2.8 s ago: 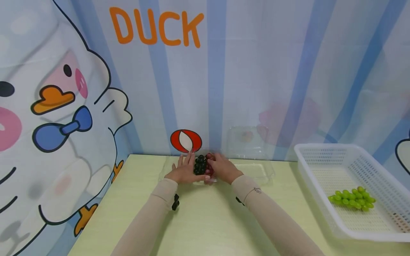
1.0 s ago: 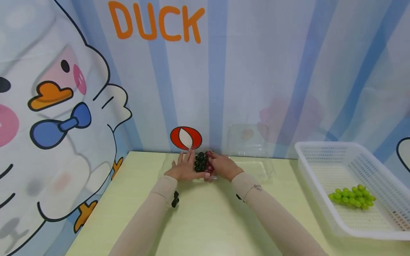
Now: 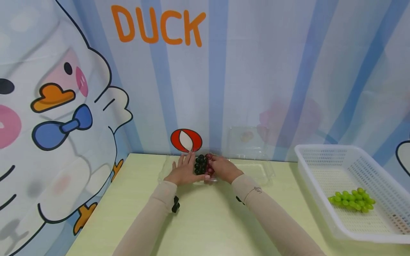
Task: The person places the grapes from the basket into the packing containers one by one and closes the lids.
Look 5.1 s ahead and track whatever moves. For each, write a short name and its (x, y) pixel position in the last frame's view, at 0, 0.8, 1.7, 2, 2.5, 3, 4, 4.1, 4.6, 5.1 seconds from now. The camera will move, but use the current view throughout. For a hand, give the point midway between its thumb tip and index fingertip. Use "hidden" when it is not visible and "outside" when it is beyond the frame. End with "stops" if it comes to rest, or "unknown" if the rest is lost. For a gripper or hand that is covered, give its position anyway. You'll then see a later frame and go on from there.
left hand: (202, 161) (202, 163) (202, 163) (203, 163) (200, 161) (197, 159) (190, 172) (189, 174) (186, 178) (183, 176)
right hand: (210, 165) (209, 163) (211, 166) (213, 164) (213, 162) (216, 158) (219, 150) stops

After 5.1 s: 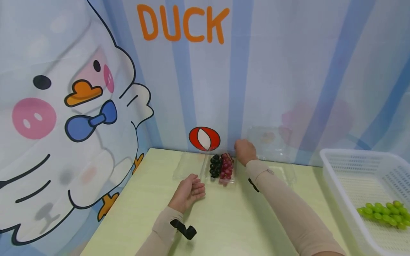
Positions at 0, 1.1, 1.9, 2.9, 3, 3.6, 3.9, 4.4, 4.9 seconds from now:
left hand: (199, 174) (197, 172) (196, 173) (185, 173) (183, 172) (179, 169) (174, 167) (169, 161) (170, 157)

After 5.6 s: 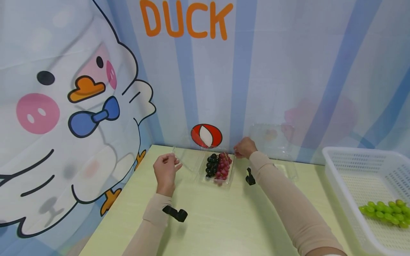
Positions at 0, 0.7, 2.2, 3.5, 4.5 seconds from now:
clear plastic clamshell container: (205, 162) (206, 162) (209, 162) (215, 162) (218, 164)
left hand: (176, 152) (179, 152) (188, 152) (205, 160) (211, 165)

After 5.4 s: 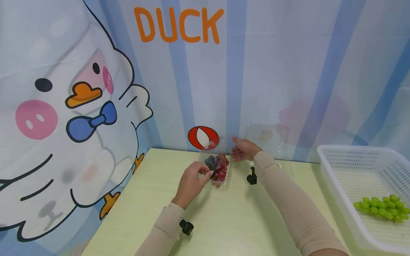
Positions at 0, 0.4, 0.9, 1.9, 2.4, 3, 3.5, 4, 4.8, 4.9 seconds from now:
left hand: (210, 169) (211, 171) (211, 170) (213, 170) (213, 171) (214, 169) (216, 166) (221, 162) (226, 164) (226, 164)
right hand: (230, 143) (230, 143) (230, 143) (229, 149) (231, 151) stops

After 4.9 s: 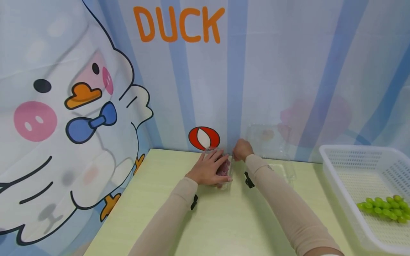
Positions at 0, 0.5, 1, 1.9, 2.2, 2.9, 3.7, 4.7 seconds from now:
right hand: (232, 152) (233, 152) (233, 152) (230, 160) (231, 167) stops

